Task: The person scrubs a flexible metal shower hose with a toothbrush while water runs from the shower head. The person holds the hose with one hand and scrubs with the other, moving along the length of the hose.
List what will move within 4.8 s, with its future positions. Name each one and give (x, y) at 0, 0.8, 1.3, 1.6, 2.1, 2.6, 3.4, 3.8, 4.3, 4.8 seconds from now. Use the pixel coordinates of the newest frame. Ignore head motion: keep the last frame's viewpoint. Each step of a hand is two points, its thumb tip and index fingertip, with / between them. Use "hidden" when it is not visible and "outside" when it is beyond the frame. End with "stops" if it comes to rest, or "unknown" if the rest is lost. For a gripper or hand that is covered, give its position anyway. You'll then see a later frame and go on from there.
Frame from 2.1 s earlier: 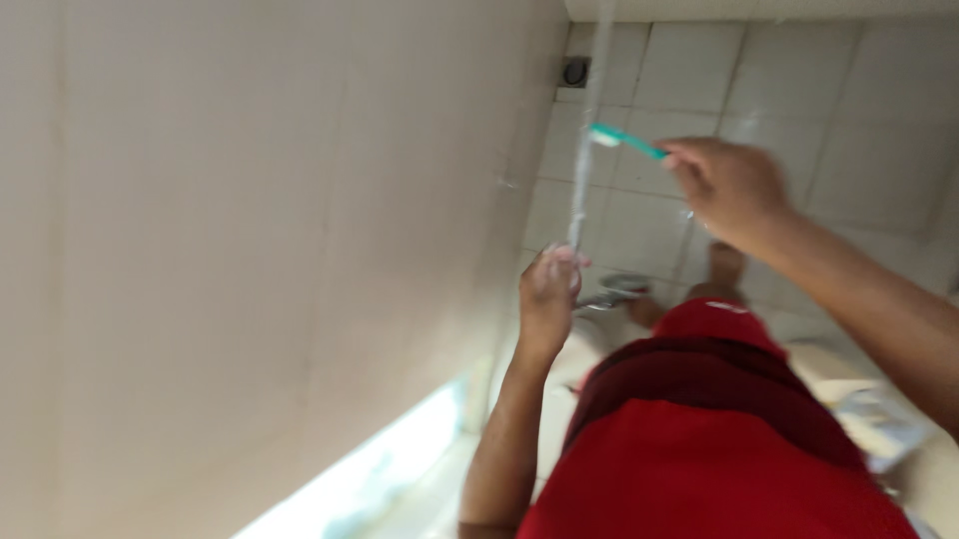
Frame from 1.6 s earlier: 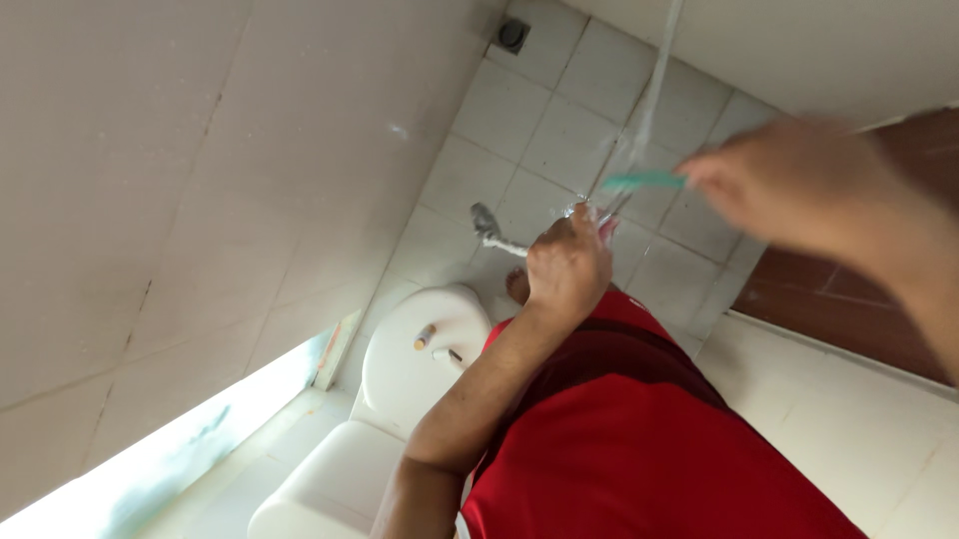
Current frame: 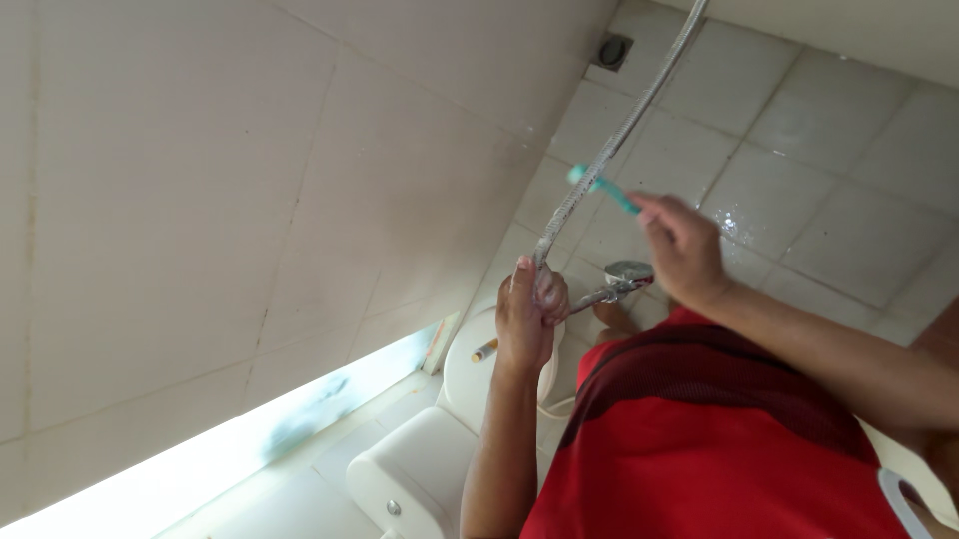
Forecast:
teal toothbrush: (614, 192) (615, 172) (605, 217) (621, 192) (612, 209) (676, 156) (605, 197) (596, 210) (600, 234) (600, 224)
left hand: (522, 258)/(536, 297) (526, 262)/(541, 300) (525, 258)/(539, 293) (561, 263)/(566, 286) (562, 264)/(567, 282) (557, 267)/(562, 289) (529, 277)/(543, 307) (527, 263)/(559, 280) (532, 257)/(556, 269) (559, 259)/(556, 252)
right hand: (644, 218)/(631, 200) (642, 205)/(627, 182) (644, 245)/(628, 227) (642, 199)/(629, 208) (655, 211)/(652, 224) (707, 185)/(709, 186) (648, 208)/(626, 192) (633, 232)/(614, 213) (642, 258)/(622, 239) (648, 235)/(634, 243)

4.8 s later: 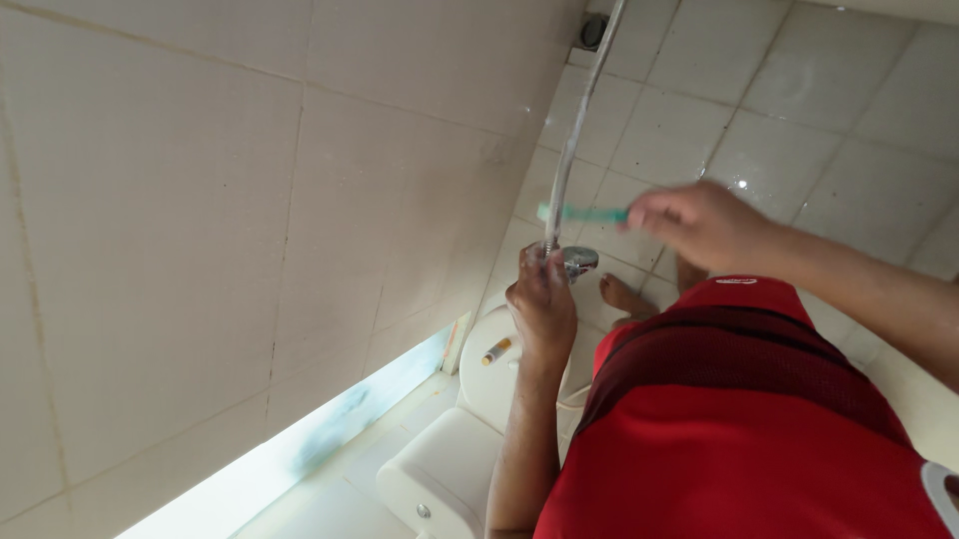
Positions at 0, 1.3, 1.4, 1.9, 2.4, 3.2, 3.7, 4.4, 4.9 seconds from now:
teal toothbrush: (595, 214) (634, 137) (623, 161) (609, 175) (579, 220) (593, 198) (624, 161) (605, 188) (642, 221)
metal shower hose with shower head: (557, 199) (571, 214) (575, 215) (561, 215) (542, 199) (538, 212) (558, 215) (570, 215) (536, 214)
left hand: (555, 255)/(552, 248) (561, 263)/(549, 247) (560, 265)/(552, 249) (550, 260)/(560, 260) (521, 254)/(553, 262) (526, 260)/(555, 275) (540, 255)/(561, 272) (549, 258)/(568, 277) (521, 266)/(543, 287)
right hand: (645, 221)/(632, 229) (672, 161)/(650, 148) (665, 183)/(645, 170) (647, 197)/(628, 183) (621, 235)/(601, 221) (633, 205)/(614, 193) (658, 179)/(648, 202) (647, 185)/(642, 203) (642, 235)/(649, 253)

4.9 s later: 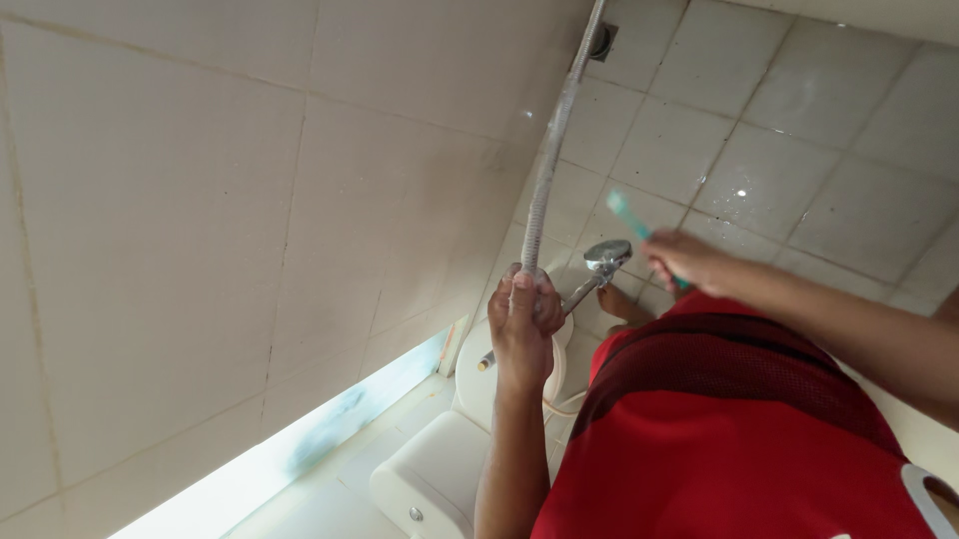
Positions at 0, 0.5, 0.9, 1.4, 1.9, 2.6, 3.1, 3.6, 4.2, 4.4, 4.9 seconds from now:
teal toothbrush: (641, 229) (612, 219) (628, 211) (576, 224) (628, 144) (617, 164) (657, 133) (637, 162) (610, 163) (619, 141) (591, 170)
metal shower hose with shower head: (535, 222) (562, 226) (558, 195) (606, 169) (577, 209) (573, 171) (574, 165) (586, 152) (588, 126) (579, 154) (573, 141)
left hand: (520, 273)/(541, 294) (539, 287)/(550, 312) (549, 228)/(574, 241) (584, 206)/(589, 210) (555, 241)/(559, 253) (556, 196)/(567, 214) (548, 204)/(570, 193) (554, 177)/(566, 202) (551, 179)/(566, 202) (557, 186)/(571, 201) (539, 181)/(561, 207)
right hand: (641, 243)/(648, 261) (591, 249)/(597, 261) (611, 241)/(640, 253) (578, 243)/(591, 231) (612, 171)/(595, 198) (643, 181)/(628, 163) (674, 168)/(672, 156) (670, 174)/(662, 164) (660, 176)/(643, 161) (654, 161)/(641, 138) (635, 187)/(608, 162)

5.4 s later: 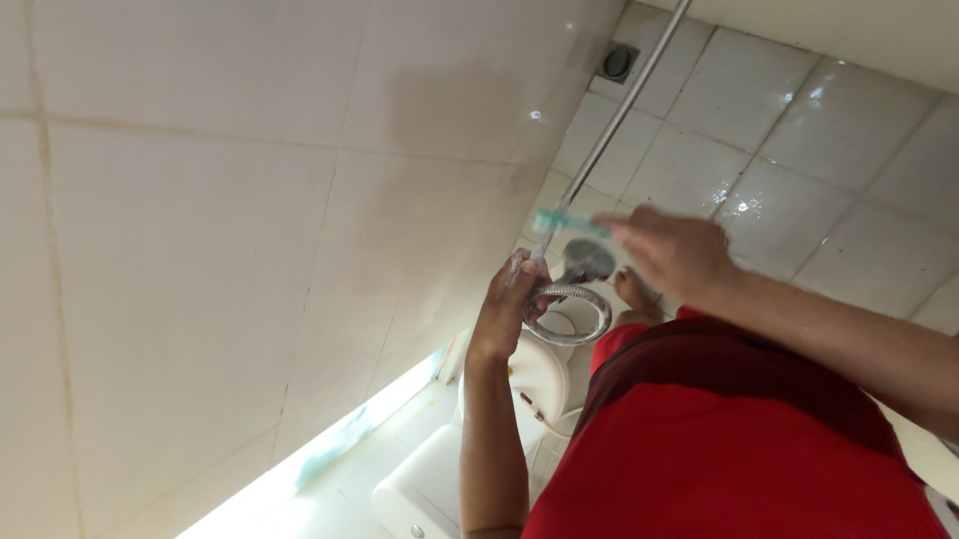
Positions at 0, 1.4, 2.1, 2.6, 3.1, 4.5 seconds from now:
teal toothbrush: (580, 226) (631, 217) (625, 221) (621, 199) (635, 190) (624, 180)
metal shower hose with shower head: (550, 232) (599, 212) (603, 203) (585, 206) stops
left hand: (530, 257)/(543, 278) (587, 248)/(578, 235) (586, 241)/(572, 236) (564, 226)/(573, 255) (579, 236)/(583, 251) (573, 234)/(582, 246)
right hand: (619, 246)/(590, 225) (675, 223)/(665, 231) (692, 228)/(664, 207) (671, 219)/(648, 197) (681, 215)/(655, 195) (655, 206)/(647, 195)

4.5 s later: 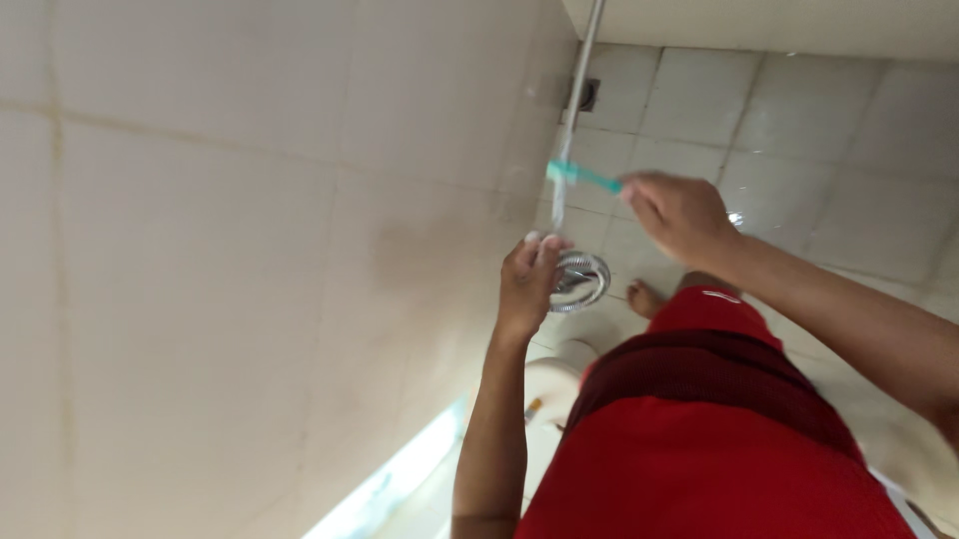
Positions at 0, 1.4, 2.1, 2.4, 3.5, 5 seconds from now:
teal toothbrush: (593, 178) (589, 193) (589, 205) (589, 215) (602, 188) (679, 122)
metal shower hose with shower head: (559, 205) (550, 204) (556, 185) (570, 189) (564, 203) (581, 176)
left hand: (552, 236)/(565, 248) (527, 233)/(555, 244) (549, 234)/(567, 236) (566, 234)/(566, 230) (556, 240)/(560, 254) (580, 206)/(584, 206)
right hand: (627, 198)/(618, 189) (629, 197)/(614, 185) (627, 204)/(614, 194) (630, 213)/(618, 206) (639, 186)/(639, 208) (704, 151)/(694, 146)

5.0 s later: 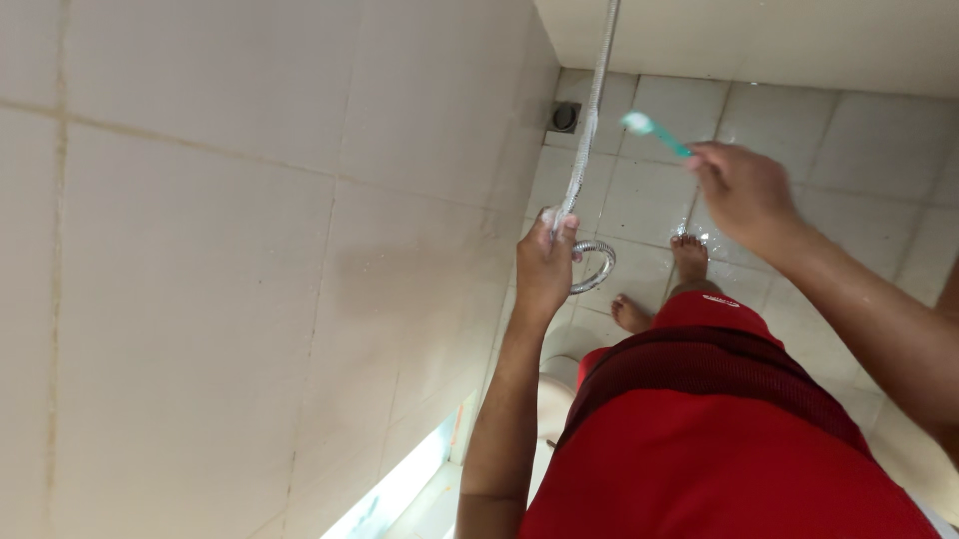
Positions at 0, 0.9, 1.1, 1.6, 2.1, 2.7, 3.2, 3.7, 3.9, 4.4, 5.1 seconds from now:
teal toothbrush: (665, 138) (624, 135) (603, 167) (594, 202) (591, 184) (596, 155) (583, 173) (596, 200) (630, 151) (605, 154) (583, 192)
metal shower hose with shower head: (572, 189) (568, 199) (557, 202) (558, 213) (556, 212) (552, 220) (536, 221) (561, 216) (588, 190) (571, 184) (560, 206)
left hand: (572, 218)/(575, 219) (552, 235)/(567, 253) (540, 238)/(557, 255) (558, 247)/(545, 242) (556, 249)/(546, 253) (549, 250)/(538, 246) (533, 253)/(526, 254) (532, 212)/(570, 240) (572, 195)/(602, 210) (558, 205)/(571, 230) (546, 226)/(561, 247)
right hand: (689, 166)/(680, 161) (649, 177)/(631, 159) (646, 183)/(627, 165) (636, 194)/(634, 212) (632, 183)/(627, 200) (630, 178)/(611, 169) (622, 197)/(599, 186) (643, 211)/(617, 194) (668, 180)/(644, 163) (649, 184)/(624, 168) (643, 188)/(611, 171)

